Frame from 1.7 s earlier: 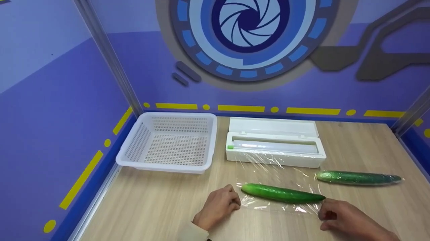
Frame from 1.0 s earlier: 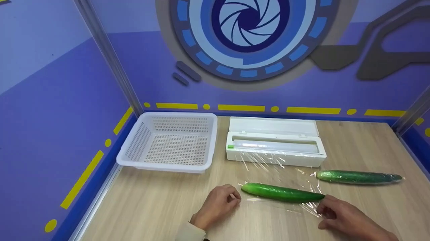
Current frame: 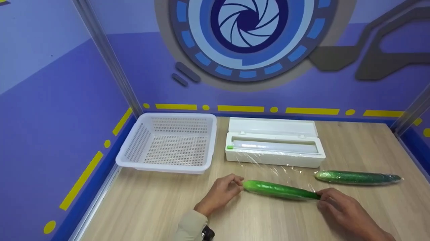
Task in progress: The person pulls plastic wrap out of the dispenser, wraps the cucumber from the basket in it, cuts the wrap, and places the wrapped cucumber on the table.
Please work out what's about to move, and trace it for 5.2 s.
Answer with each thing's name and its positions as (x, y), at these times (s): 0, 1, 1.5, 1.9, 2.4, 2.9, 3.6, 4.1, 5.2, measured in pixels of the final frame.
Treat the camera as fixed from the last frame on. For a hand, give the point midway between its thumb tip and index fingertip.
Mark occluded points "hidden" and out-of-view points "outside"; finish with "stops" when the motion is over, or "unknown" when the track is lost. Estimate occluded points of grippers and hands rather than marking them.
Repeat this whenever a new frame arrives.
green cucumber: (280, 191) (278, 192) (278, 192) (279, 193) (278, 192) (277, 188) (278, 187) (277, 185) (279, 181)
left hand: (244, 189) (244, 183) (245, 188) (247, 192) (247, 190) (247, 187) (250, 183) (249, 185) (252, 175)
right hand: (320, 204) (317, 194) (314, 193) (314, 195) (311, 199) (309, 196) (309, 194) (310, 194) (312, 188)

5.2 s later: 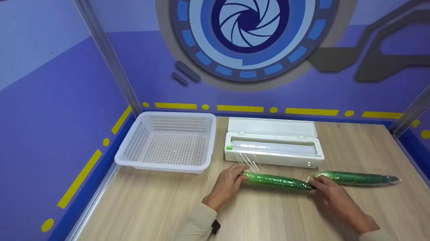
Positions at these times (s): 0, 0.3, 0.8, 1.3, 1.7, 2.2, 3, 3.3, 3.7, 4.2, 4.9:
green cucumber: (277, 181) (276, 181) (276, 181) (276, 180) (276, 181) (275, 180) (274, 176) stops
left hand: (251, 175) (251, 180) (250, 180) (249, 180) (249, 180) (247, 179) (247, 174) (246, 175) (236, 163) (234, 152) (235, 149)
right hand: (310, 189) (310, 188) (311, 187) (309, 185) (310, 186) (307, 186) (309, 180) stops

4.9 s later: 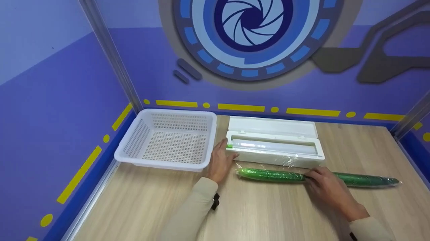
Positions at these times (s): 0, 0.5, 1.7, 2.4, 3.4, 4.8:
right hand: (307, 180) (304, 175) (263, 142) (249, 141) (237, 145) (236, 150)

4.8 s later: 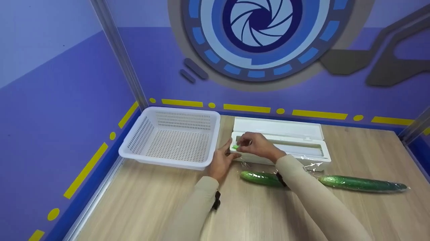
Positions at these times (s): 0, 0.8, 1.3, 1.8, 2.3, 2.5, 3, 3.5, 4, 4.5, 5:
green slide cutter of the wrap dispenser: (236, 147) (254, 150) (256, 149) (271, 151) (277, 152) (278, 152) (300, 155) (303, 154) (320, 157) (326, 158) hidden
right hand: (240, 150) (257, 153) (259, 153) (273, 155) (280, 156) (281, 156) (302, 159) (306, 159) (324, 161) (329, 160) (320, 164)

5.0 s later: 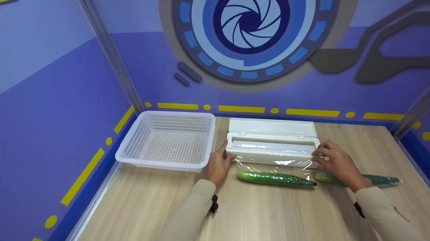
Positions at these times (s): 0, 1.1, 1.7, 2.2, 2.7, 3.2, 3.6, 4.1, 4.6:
clear plastic wrap sheet: (276, 165) (276, 164) (277, 160) (276, 163) (278, 169) (277, 178) (277, 184) (276, 184) (274, 184)
left hand: (233, 149) (239, 159) (241, 158) (241, 159) (243, 167) (244, 174) (246, 184) (243, 185) (246, 180)
right hand: (314, 161) (315, 159) (315, 157) (316, 161) (320, 170) (322, 184) (319, 190) (314, 188) (307, 189)

